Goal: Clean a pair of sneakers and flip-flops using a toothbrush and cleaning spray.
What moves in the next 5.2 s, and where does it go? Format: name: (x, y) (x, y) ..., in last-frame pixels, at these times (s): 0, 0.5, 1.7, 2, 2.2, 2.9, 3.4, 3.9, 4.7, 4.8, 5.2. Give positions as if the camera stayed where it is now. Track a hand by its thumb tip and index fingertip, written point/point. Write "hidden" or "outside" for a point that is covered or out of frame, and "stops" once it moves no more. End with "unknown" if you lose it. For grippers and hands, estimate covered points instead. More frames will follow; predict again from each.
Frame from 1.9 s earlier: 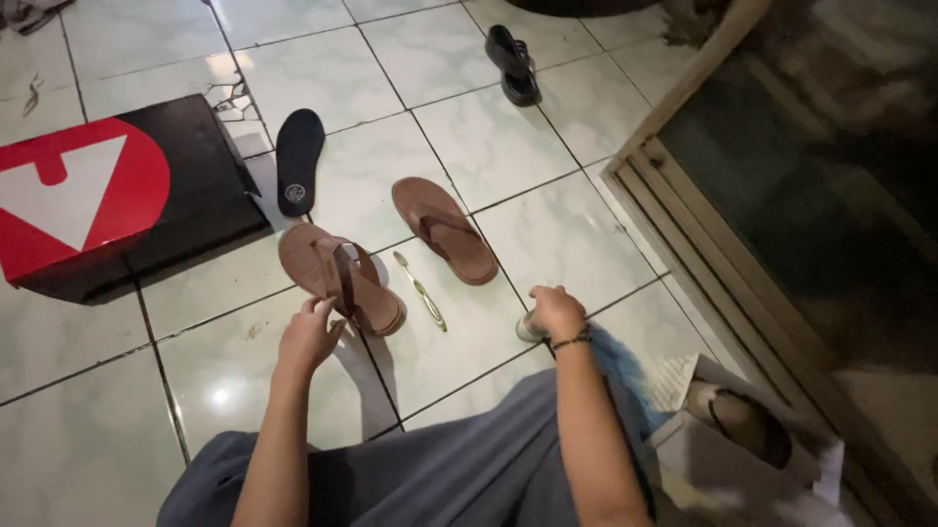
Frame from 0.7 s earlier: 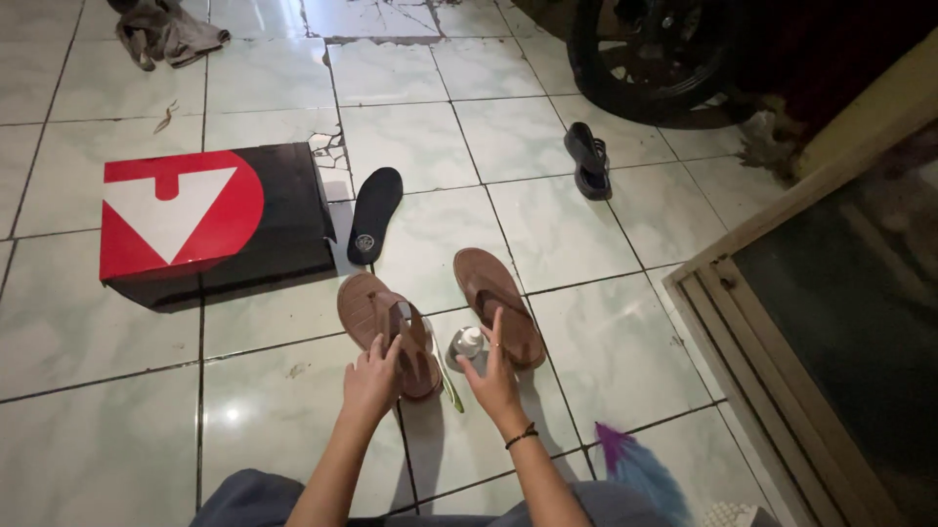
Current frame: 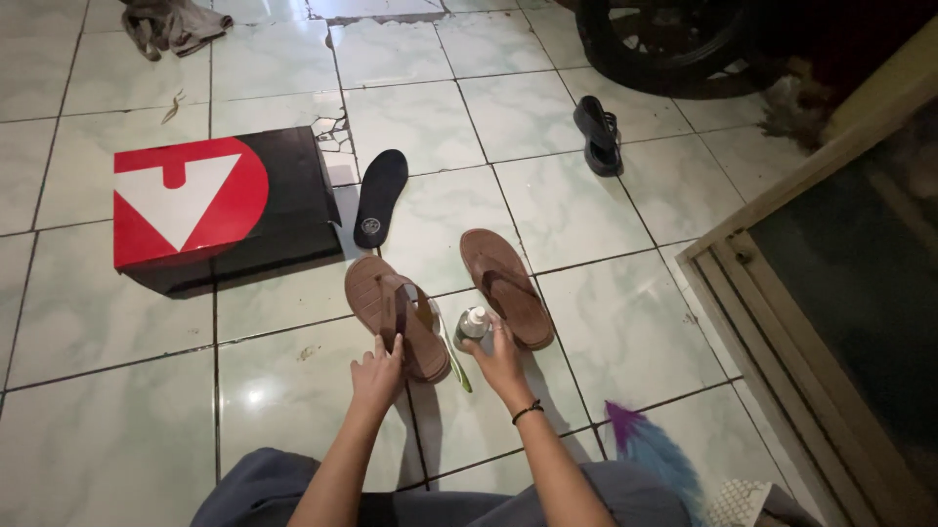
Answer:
brown flip-flop: (396, 316) (392, 312) (435, 332) (441, 337) stops
small spray bottle: (473, 328) (477, 332) (484, 363) (471, 374) (468, 375) (468, 374) (473, 373) (485, 375) (498, 372) stops
left hand: (395, 365)/(397, 334) (382, 343)/(366, 325) (403, 389)/(382, 341) (409, 396)/(388, 343) stops
right hand: (465, 340)/(485, 309) (464, 338)/(488, 312) (461, 348)/(478, 298) (453, 376)/(452, 327) (453, 374)/(449, 328) (450, 377)/(451, 333) (456, 376)/(458, 331) (464, 364)/(473, 318) (478, 350)/(495, 314) stops

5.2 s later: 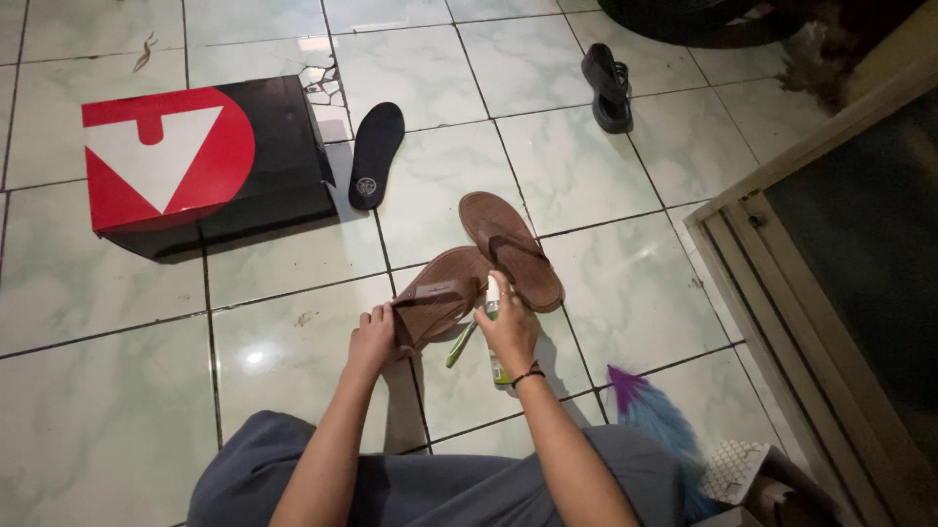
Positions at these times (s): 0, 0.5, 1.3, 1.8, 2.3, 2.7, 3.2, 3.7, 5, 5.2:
brown flip-flop: (440, 296) (440, 295) (437, 294) (440, 291) (441, 283) (428, 263) (432, 256) (432, 253) (373, 323) (376, 338)
small spray bottle: (497, 329) (463, 341) (505, 311) (522, 308) stops
green and white toothbrush: (463, 338) (463, 338) (463, 338) (463, 338) (481, 320) (481, 306) (460, 284) (450, 283) (428, 334) (399, 357)
left hand: (409, 355)/(385, 302) (408, 357)/(386, 302) (382, 334)/(377, 312) (383, 331)/(385, 305) (377, 323)/(378, 297) (389, 315)/(376, 292) (393, 319)/(398, 300) (415, 322)/(395, 290) (345, 337)/(324, 310) (338, 359)/(308, 328)
right hand: (480, 307)/(495, 270) (448, 339)/(447, 293) (482, 305)/(508, 262) (505, 299)/(573, 266) (458, 350)/(459, 335) (469, 343)/(481, 320) (458, 323)/(462, 306) (465, 312)/(470, 303) (438, 370)/(439, 354) (417, 395)/(420, 374)

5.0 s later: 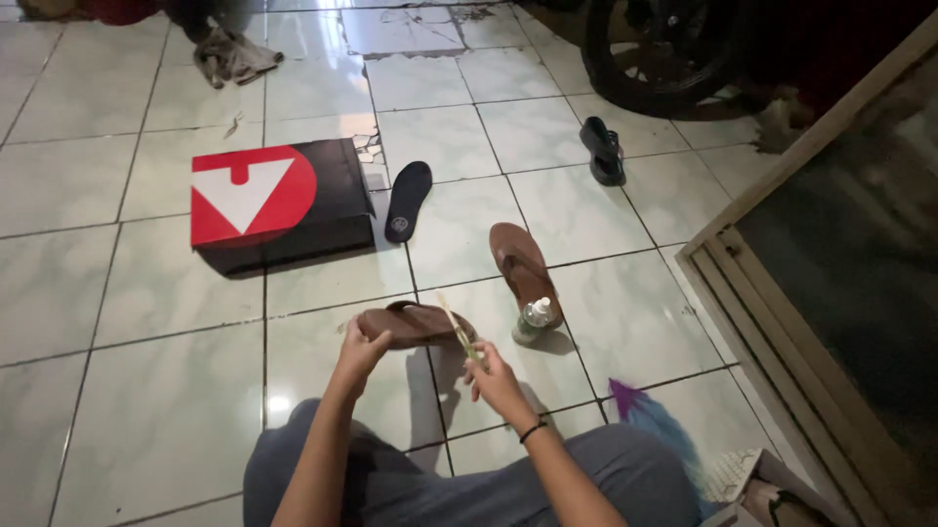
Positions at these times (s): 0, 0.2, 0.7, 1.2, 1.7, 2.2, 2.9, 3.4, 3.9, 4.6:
brown flip-flop: (413, 325) (414, 340) (430, 334) (434, 333) (432, 332) (442, 334) (448, 335) (450, 336) (451, 334) (418, 332)
green and white toothbrush: (459, 331) (434, 352) (438, 353) (428, 344) (430, 346) (430, 344) (445, 352) (453, 350) (450, 346) (482, 338)
left hand: (391, 334)/(374, 314) (384, 354)/(359, 331) (391, 338)/(382, 329) (396, 336)/(391, 326) (392, 334)/(388, 325) (387, 331)/(389, 330) (392, 334)/(396, 334) (394, 333)/(398, 335) (412, 339)/(400, 339) (386, 334)/(357, 327)
right hand: (467, 360)/(468, 349) (449, 383)/(451, 367) (449, 375)/(446, 352) (441, 371)/(436, 347) (443, 374)/(439, 348) (446, 373)/(441, 346) (457, 381)/(452, 358) (462, 378)/(460, 354) (459, 374)/(459, 350) (485, 358)/(489, 341)

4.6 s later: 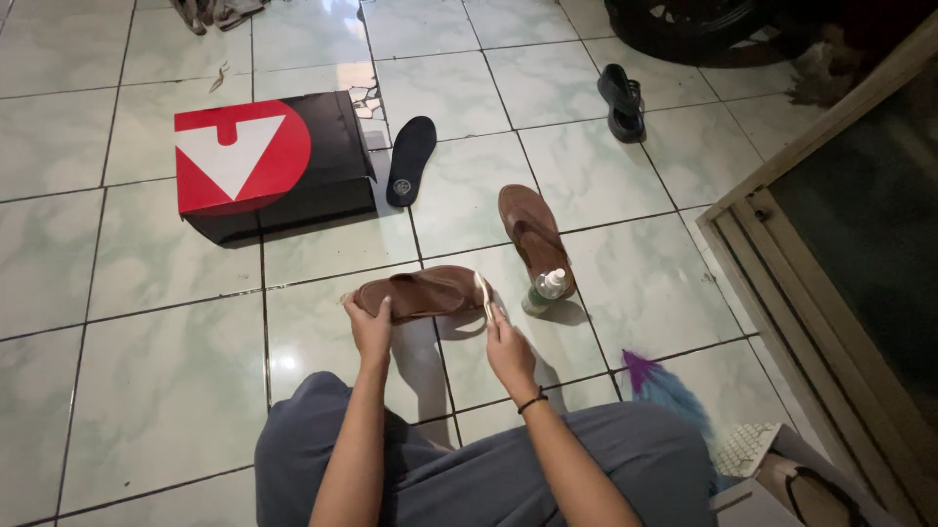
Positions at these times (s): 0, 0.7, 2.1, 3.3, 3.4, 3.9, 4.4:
green and white toothbrush: (487, 302) (477, 323) (465, 306) (479, 307) (490, 313) (496, 313) (478, 310)
right hand: (489, 322)/(493, 303) (473, 342)/(475, 327) (481, 330)/(483, 319) (483, 333)/(487, 316) (489, 334)/(499, 318) (493, 335)/(499, 322) (479, 334)/(484, 322)

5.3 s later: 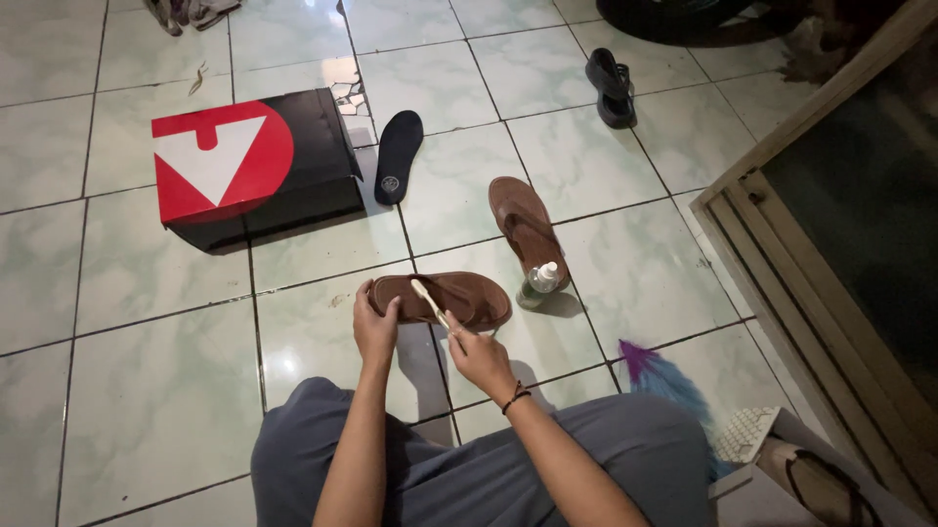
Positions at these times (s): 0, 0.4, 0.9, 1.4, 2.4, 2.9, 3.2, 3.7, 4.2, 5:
brown flip-flop: (438, 300) (440, 301) (418, 284) (420, 286) (421, 285) (426, 288) (428, 290) (432, 293) (443, 297) (430, 300)
green and white toothbrush: (435, 309) (428, 317) (475, 309) (477, 310) (482, 300) (454, 296) (452, 296) (462, 295) (488, 285) (483, 290)
left hand: (396, 297)/(368, 281) (394, 297)/(368, 282) (376, 293)/(349, 282) (374, 302)/(347, 286) (374, 303)/(352, 283) (386, 302)/(361, 286) (398, 294)/(374, 287) (404, 295)/(383, 292) (414, 297)/(394, 293) (394, 292)/(370, 287)
right hand: (449, 338)/(446, 310) (445, 342)/(439, 314) (472, 328)/(477, 310) (478, 327)/(482, 330) (487, 323)/(490, 303) (467, 326)/(464, 298) (467, 323)/(461, 298) (472, 319)/(471, 298) (490, 310)/(493, 289) (491, 309)/(494, 302)

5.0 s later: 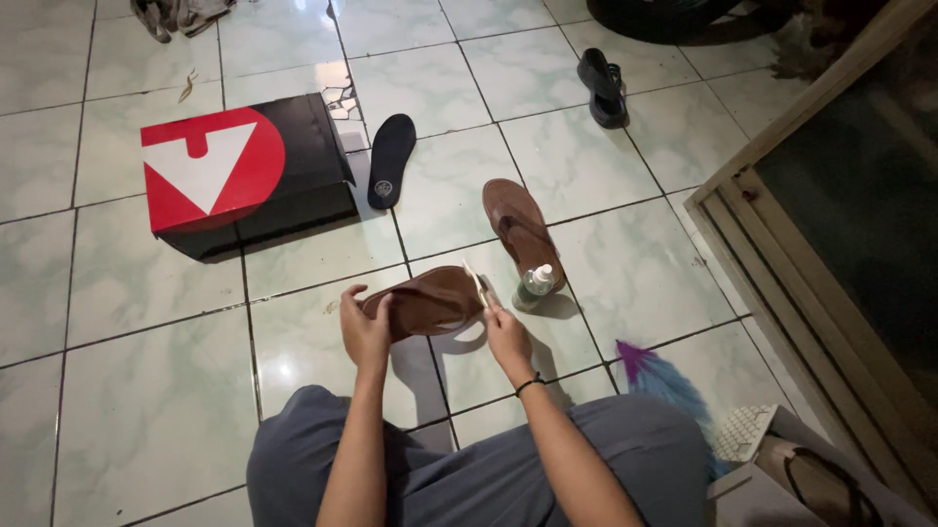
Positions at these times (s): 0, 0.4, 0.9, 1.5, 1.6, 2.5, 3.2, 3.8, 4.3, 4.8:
brown flip-flop: (425, 302) (423, 302) (430, 300) (445, 299) (444, 298) (436, 290) (434, 288) (396, 272) (424, 270) (438, 277)
green and white toothbrush: (479, 290) (475, 298) (481, 298) (488, 296) (487, 295) (481, 308) (489, 306) (485, 285) (460, 287) (468, 282)
left hand: (389, 294)/(364, 290) (375, 297)/(358, 290) (377, 300)/(369, 297) (430, 334)/(388, 293) (426, 341)/(384, 291) (418, 322)/(371, 293) (417, 321)/(369, 290) (396, 299)/(345, 275) (396, 301)/(385, 281) (396, 302)/(391, 291)
right hand: (487, 309)/(491, 302) (483, 323)/(484, 305) (484, 323)/(491, 304) (489, 324)/(495, 304) (489, 322)/(494, 304) (484, 325)/(488, 312) (495, 326)/(496, 307) (494, 308)/(498, 292) (474, 316)/(476, 295) (478, 314)/(477, 285)

